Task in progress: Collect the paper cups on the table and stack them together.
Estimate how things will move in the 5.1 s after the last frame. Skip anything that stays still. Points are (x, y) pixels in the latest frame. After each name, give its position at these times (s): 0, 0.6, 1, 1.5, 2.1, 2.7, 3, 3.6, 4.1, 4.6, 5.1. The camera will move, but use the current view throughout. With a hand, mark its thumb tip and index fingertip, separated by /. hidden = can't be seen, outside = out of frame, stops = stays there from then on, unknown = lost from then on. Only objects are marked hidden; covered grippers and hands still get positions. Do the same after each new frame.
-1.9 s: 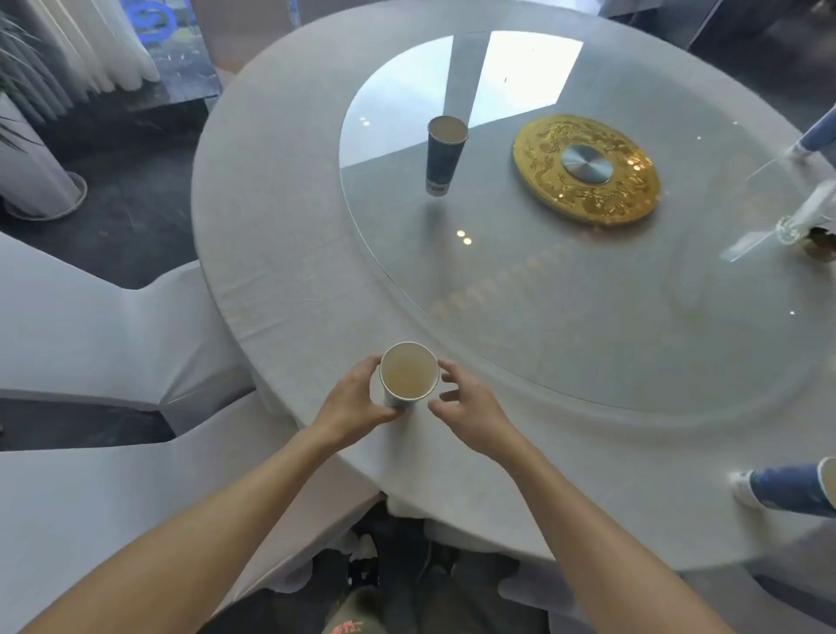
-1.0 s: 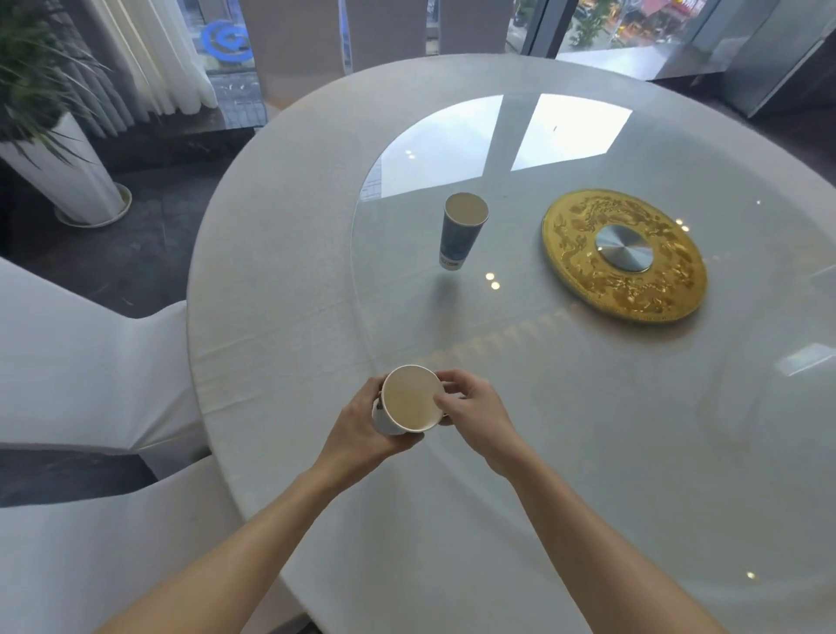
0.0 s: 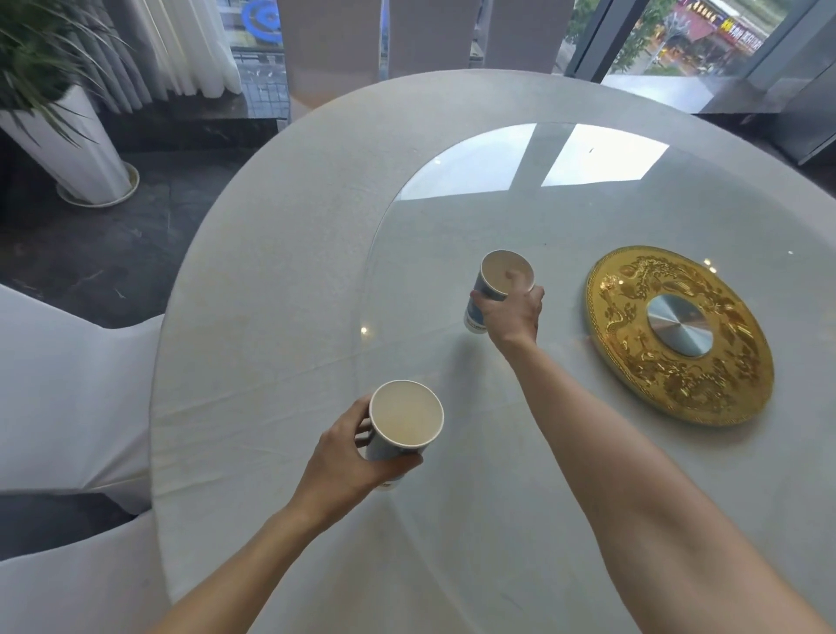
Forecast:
blue paper cup: (402, 424) (469, 433) (565, 544) outside outside outside outside outside hidden hidden outside
blue paper cup: (498, 288) (567, 363) (730, 532) outside outside outside outside outside hidden hidden hidden
left hand: (419, 461)/(392, 397) (500, 492)/(477, 419) (579, 615)/(566, 518) outside outside outside outside outside unknown
right hand: (474, 295)/(504, 280) (559, 387)/(636, 337) (713, 579)/(823, 518) outside outside outside outside unknown

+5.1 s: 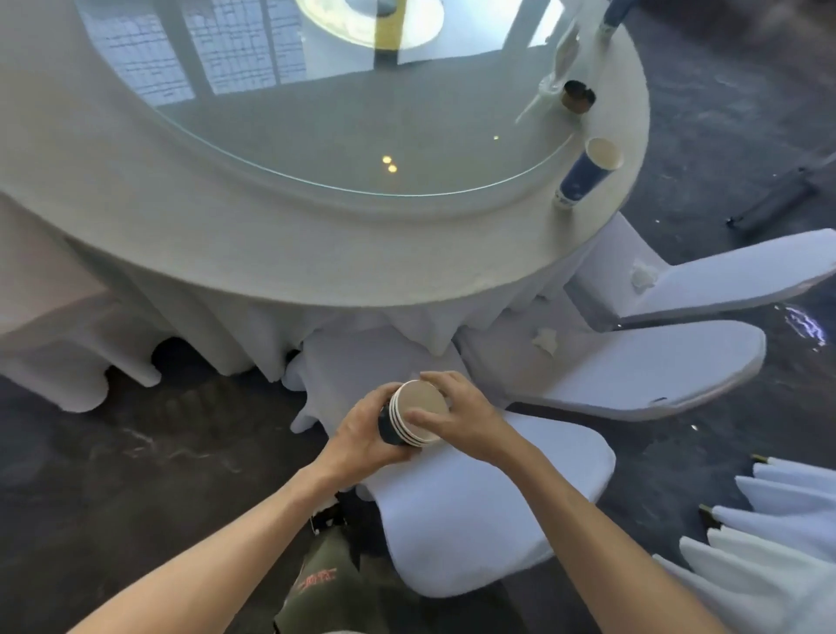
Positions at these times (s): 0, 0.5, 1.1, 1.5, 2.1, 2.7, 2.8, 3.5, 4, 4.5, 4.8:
blue paper cup: (395, 421) (403, 406) (386, 404) (384, 408) (433, 396) (602, 408) (632, 409) (620, 330) (604, 329) (570, 340) (553, 342)
blue paper cup: (418, 412) (404, 395) (388, 396) (387, 400) (440, 387) (607, 396) (638, 398) (625, 322) (601, 321) (569, 334) (551, 334)
crumpled white tissue: (417, 385) (417, 385) (417, 385) (415, 396) (457, 356) hidden hidden hidden hidden hidden hidden
left hand: (421, 449)/(412, 389) (432, 422)/(390, 390) (405, 417)/(373, 388) (403, 421)/(374, 394) (458, 415)/(429, 368) (629, 429)/(598, 379) (652, 431)/(627, 380) (642, 348)/(611, 307) (627, 338)/(585, 313) (592, 346)/(555, 326) (573, 345)/(535, 328)
right hand: (406, 413)/(420, 375) (449, 378)/(445, 357) (425, 393)/(409, 372) (426, 393)/(420, 390) (458, 367)/(453, 354) (635, 415)/(642, 436) (659, 415)/(669, 434) (674, 306)/(652, 289) (619, 304)/(595, 282) (570, 338)/(545, 316) (551, 351)/(527, 332)

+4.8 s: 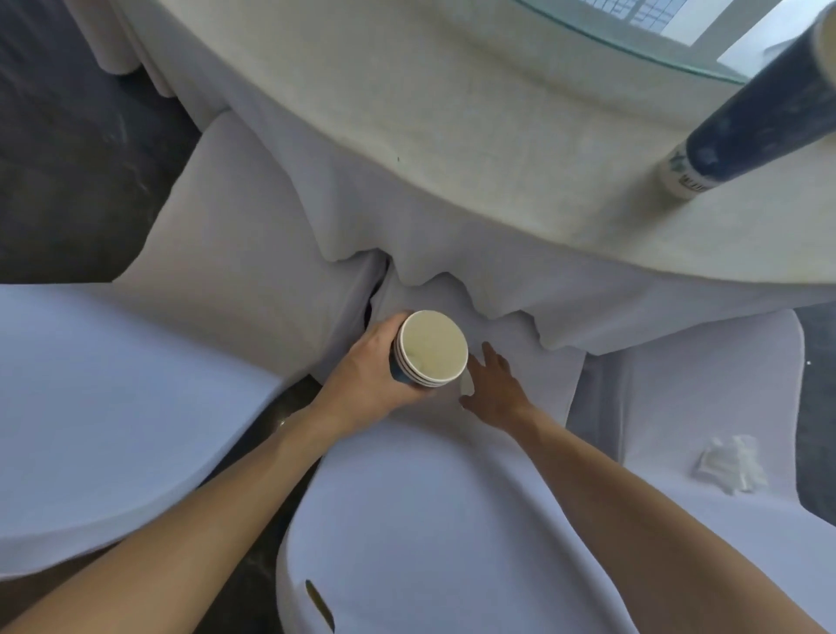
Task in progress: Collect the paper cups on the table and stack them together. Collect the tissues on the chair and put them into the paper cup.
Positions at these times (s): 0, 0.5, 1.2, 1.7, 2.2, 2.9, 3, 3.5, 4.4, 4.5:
blue paper cup: (421, 357) (450, 359) (688, 358) outside (826, 367) (834, 143) outside outside outside outside
blue paper cup: (432, 346) (464, 351) (721, 329) outside outside outside outside outside outside outside
blue paper cup: (758, 118) (758, 118) (758, 118) (758, 118) (758, 118) (789, 99) (814, 103) outside outside outside
crumpled white tissue: (466, 383) (511, 362) (773, 319) outside outside outside outside outside hidden hidden
left hand: (440, 391)/(424, 316) (468, 401)/(451, 321) (757, 457)/(735, 260) outside outside/(819, 290) outside outside outside outside outside
right hand: (464, 399)/(466, 350) (514, 367)/(507, 359) (757, 320)/(734, 284) outside outside (812, 88)/outside outside outside outside outside

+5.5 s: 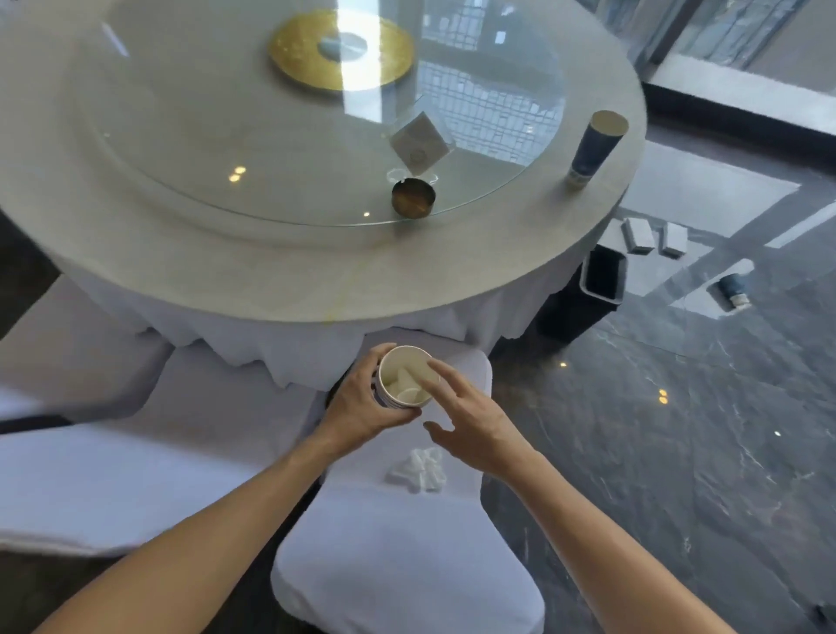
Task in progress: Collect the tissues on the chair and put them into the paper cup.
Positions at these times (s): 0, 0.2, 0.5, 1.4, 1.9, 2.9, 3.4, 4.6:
blue paper cup: (398, 382) (404, 399) (399, 418) (377, 421) (387, 427) (606, 442) (628, 423) (675, 241)
blue paper cup: (406, 375) (409, 393) (402, 414) (380, 417) (391, 424) (613, 432) (635, 414) (680, 235)
crumpled white tissue: (406, 384) (407, 401) (401, 421) (374, 422) (385, 430) hidden hidden hidden
crumpled white tissue: (421, 469) (421, 469) (421, 469) (421, 469) (434, 447) (601, 433) (615, 421) (674, 238)
left hand: (424, 414)/(403, 350) (427, 432)/(400, 376) (416, 443)/(393, 394) (389, 441)/(369, 400) (399, 453)/(382, 405) (650, 470)/(594, 394) (676, 447)/(616, 374) (697, 261)/(671, 212)
right hand: (428, 424)/(418, 376) (441, 440)/(423, 405) (438, 442)/(424, 428) (419, 480)/(406, 454) (441, 442)/(432, 443) (619, 439)/(606, 439) (635, 417)/(621, 424) (689, 231)/(692, 247)

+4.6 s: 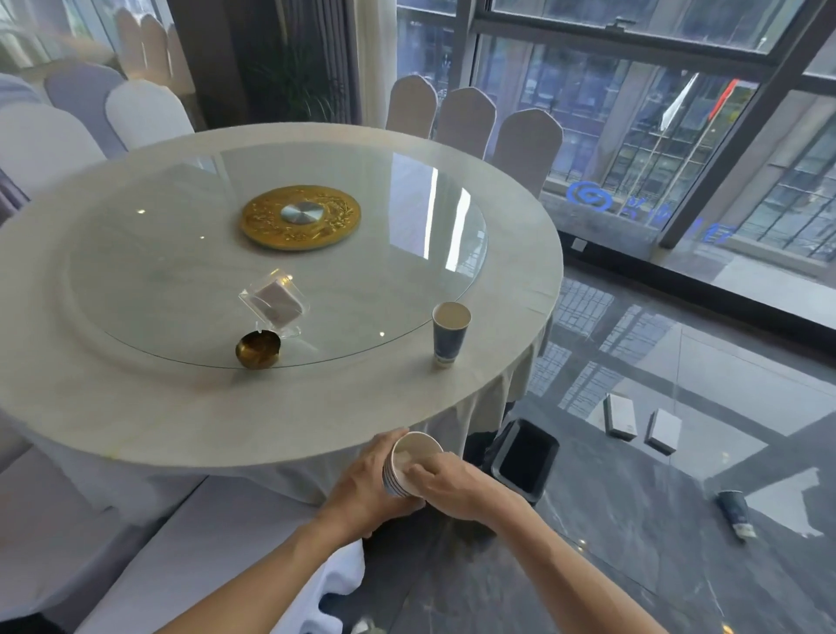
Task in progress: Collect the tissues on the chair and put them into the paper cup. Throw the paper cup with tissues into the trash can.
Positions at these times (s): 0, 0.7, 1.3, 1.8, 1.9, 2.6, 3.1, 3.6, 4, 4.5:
blue paper cup: (408, 468) (422, 301) (422, 260) (379, 249) (368, 250) (419, 216) (487, 272) (562, 314) (608, 378) (585, 390)
blue paper cup: (415, 461) (418, 285) (416, 246) (369, 234) (358, 236) (410, 197) (485, 261) (565, 304) (609, 375) (585, 389)
blue paper cup: (449, 333) (449, 333) (430, 315) (399, 300) (390, 300) (432, 309) (490, 304) (556, 340) hidden hidden
crumpled white tissue: (409, 463) (416, 289) (415, 250) (368, 239) (358, 240) (409, 202) (484, 263) (560, 305) (605, 375) (585, 387)
left hand: (426, 500)/(414, 431) (433, 302)/(408, 275) (429, 261)/(405, 236) (383, 246)/(355, 226) (372, 246)/(345, 228) (423, 207)/(399, 191) (499, 260)/(479, 245) (562, 290)/(558, 295) (598, 362)/(601, 362) (582, 383)/(580, 382)
right hand: (415, 461)/(422, 480) (446, 346)/(475, 321) (421, 330)/(434, 318) (391, 306)/(414, 313) (379, 311)/(397, 315) (438, 327)/(444, 309) (483, 327)/(492, 308) (546, 344)/(563, 329) (606, 411)/(609, 393) (605, 385)/(592, 391)

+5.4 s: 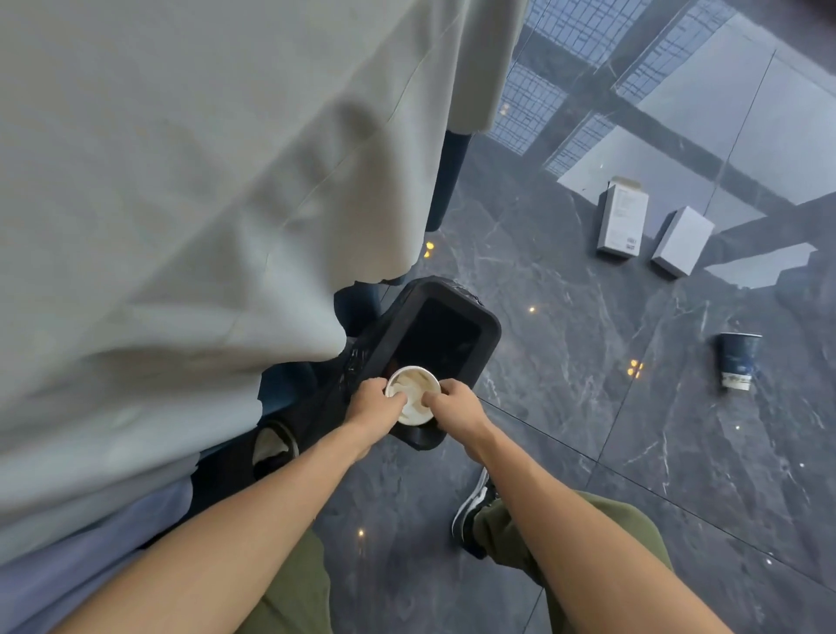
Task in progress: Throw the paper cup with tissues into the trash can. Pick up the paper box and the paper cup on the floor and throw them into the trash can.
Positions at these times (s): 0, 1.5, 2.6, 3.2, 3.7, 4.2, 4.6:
blue paper cup: (738, 359) (738, 359) (738, 359) (738, 359) (733, 344) (715, 329) (696, 286)
plain white paper box: (683, 241) (683, 241) (683, 241) (683, 241) (686, 240) (677, 243) (676, 204)
left hand: (398, 398)/(402, 398) outside outside (778, 240)/(764, 214) (689, 253)/(673, 233) (681, 256)/(665, 236) (676, 212)/(667, 200)
right hand: (426, 400)/(428, 393) outside outside (824, 306)/outside (726, 333)/(756, 327) (716, 298)/(739, 295) (703, 250)/(713, 245)

